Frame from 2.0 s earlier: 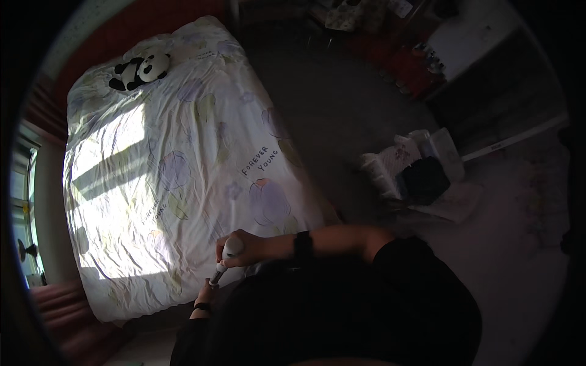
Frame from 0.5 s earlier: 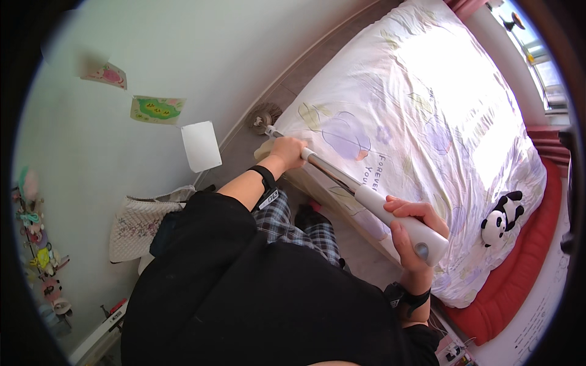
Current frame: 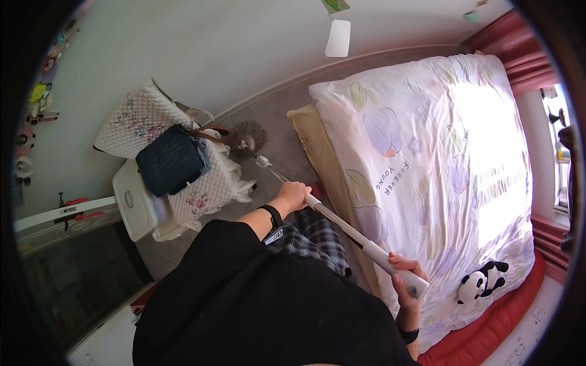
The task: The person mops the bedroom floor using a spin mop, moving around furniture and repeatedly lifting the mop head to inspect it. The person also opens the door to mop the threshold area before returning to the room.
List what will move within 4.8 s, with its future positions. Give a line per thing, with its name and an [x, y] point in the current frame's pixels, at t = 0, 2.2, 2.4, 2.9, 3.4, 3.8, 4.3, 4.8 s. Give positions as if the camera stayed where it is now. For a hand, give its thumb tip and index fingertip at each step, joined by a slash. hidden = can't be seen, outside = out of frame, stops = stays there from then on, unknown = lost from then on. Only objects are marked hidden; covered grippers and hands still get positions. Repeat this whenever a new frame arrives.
spin mop with white and steel handle: [311, 200] [277, 252] [290, 288] [300, 358] [267, 349] [240, 255] [260, 316] [260, 357]
left hand: [306, 201]/[304, 196] [273, 235]/[279, 229] [285, 272]/[292, 267] [286, 365]/[295, 363] [262, 335]/[272, 334] [240, 225]/[250, 224] [261, 288]/[270, 292] [255, 348]/[259, 351]
right hand: [394, 277]/[398, 267] [312, 331]/[315, 318] outside/[320, 357] outside outside [237, 336]/[243, 327] outside outside

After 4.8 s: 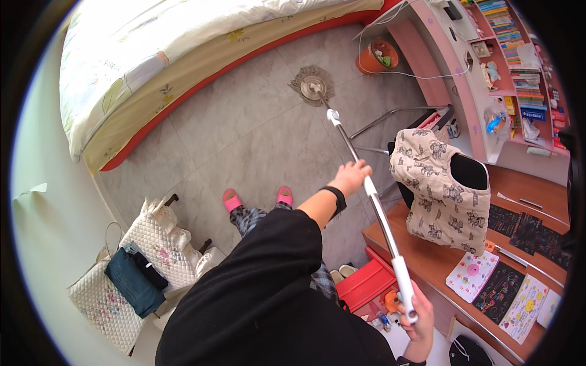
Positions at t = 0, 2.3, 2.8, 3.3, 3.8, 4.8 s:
spin mop with white and steel handle: [363, 176] [394, 122] [330, 175] [318, 163] [397, 117] [266, 198]
right hand: [416, 297]/[411, 283] [382, 225]/[385, 211] [282, 320]/[295, 309] [225, 264]/[225, 271] [353, 155]/[363, 154] unknown

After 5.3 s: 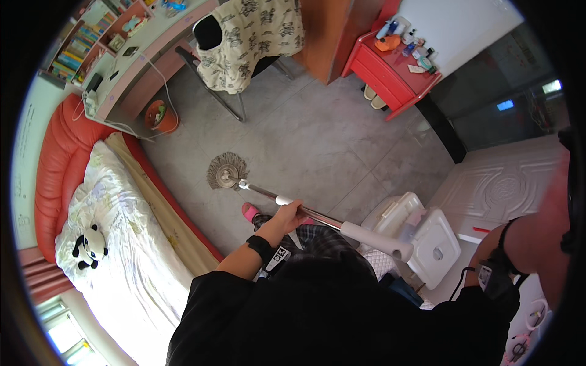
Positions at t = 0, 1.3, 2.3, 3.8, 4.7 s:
spin mop with white and steel handle: [281, 200] [262, 182] [261, 173] [184, 128] [117, 24]
left hand: [302, 199]/[304, 204] [93, 264]/[39, 228] [225, 197]/[215, 188] [219, 124]/[222, 129] [102, 170]/[97, 161]

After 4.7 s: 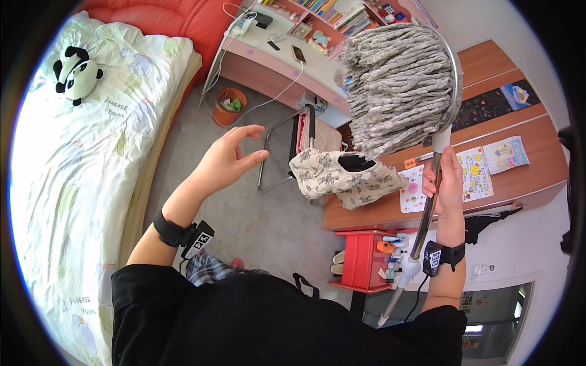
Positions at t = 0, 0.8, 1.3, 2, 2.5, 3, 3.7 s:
spin mop with white and steel handle: [430, 199] [438, 184] [434, 202] [426, 206] [426, 215] [433, 202] [426, 220]
left hand: [265, 157]/[260, 133] [257, 127]/[247, 94] [277, 154]/[266, 97] [356, 144]/[351, 105] [301, 135]/[301, 137] [256, 132]/[254, 135] [286, 94]/[292, 95]
right hand: [447, 149]/[435, 136] [462, 135]/[448, 118] [475, 144]/[458, 136] [474, 164]/[458, 137] [475, 172]/[463, 144] [475, 156]/[461, 144] [467, 167]/[450, 162]

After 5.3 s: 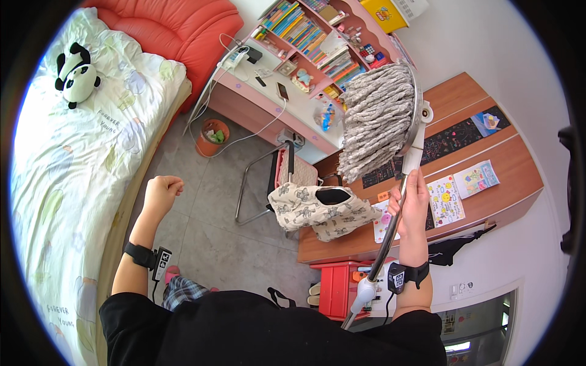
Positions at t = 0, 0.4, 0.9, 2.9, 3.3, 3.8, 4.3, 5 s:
spin mop with white and steel handle: [397, 212] [396, 219] [389, 227] [245, 186] [250, 185] [234, 162] [236, 186] [233, 254]
left hand: [180, 183]/[180, 185] [182, 184]/[182, 186] [170, 190]/[170, 190] [207, 131]/[206, 130] [199, 136]/[195, 134] [239, 193]/[239, 201] [238, 178]/[234, 175] [206, 160]/[200, 165]
right hand: [414, 171]/[407, 160] [414, 176]/[407, 164] [408, 182]/[402, 172] [244, 192]/[252, 187] [249, 188]/[257, 187] [237, 163]/[245, 162] [270, 277]/[285, 263] [250, 323]/[250, 325]

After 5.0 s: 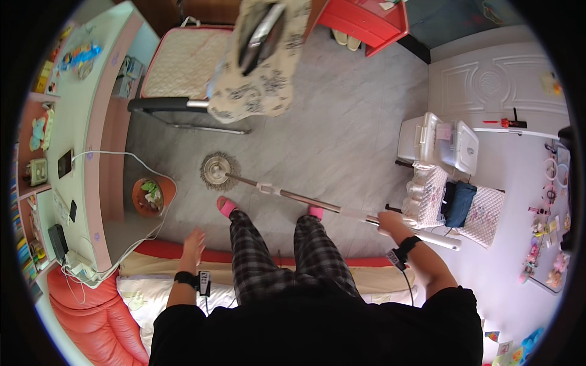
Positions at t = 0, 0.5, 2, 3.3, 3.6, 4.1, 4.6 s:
spin mop with white and steel handle: [302, 199] [350, 174] [441, 48] [348, 42] [392, 53] [380, 79] [365, 134]
left hand: [197, 231]/[201, 229] [293, 194]/[287, 197] [449, 59]/[443, 59] [416, 134]/[407, 142] [431, 122]/[423, 127] [436, 139]/[430, 142] [445, 138]/[440, 141]
right hand: [381, 226]/[381, 221] [436, 187]/[440, 177] [517, 81]/[512, 73] [399, 51]/[387, 43] [459, 38]/[451, 32] [429, 30]/[421, 27] [389, 84]/[377, 87]

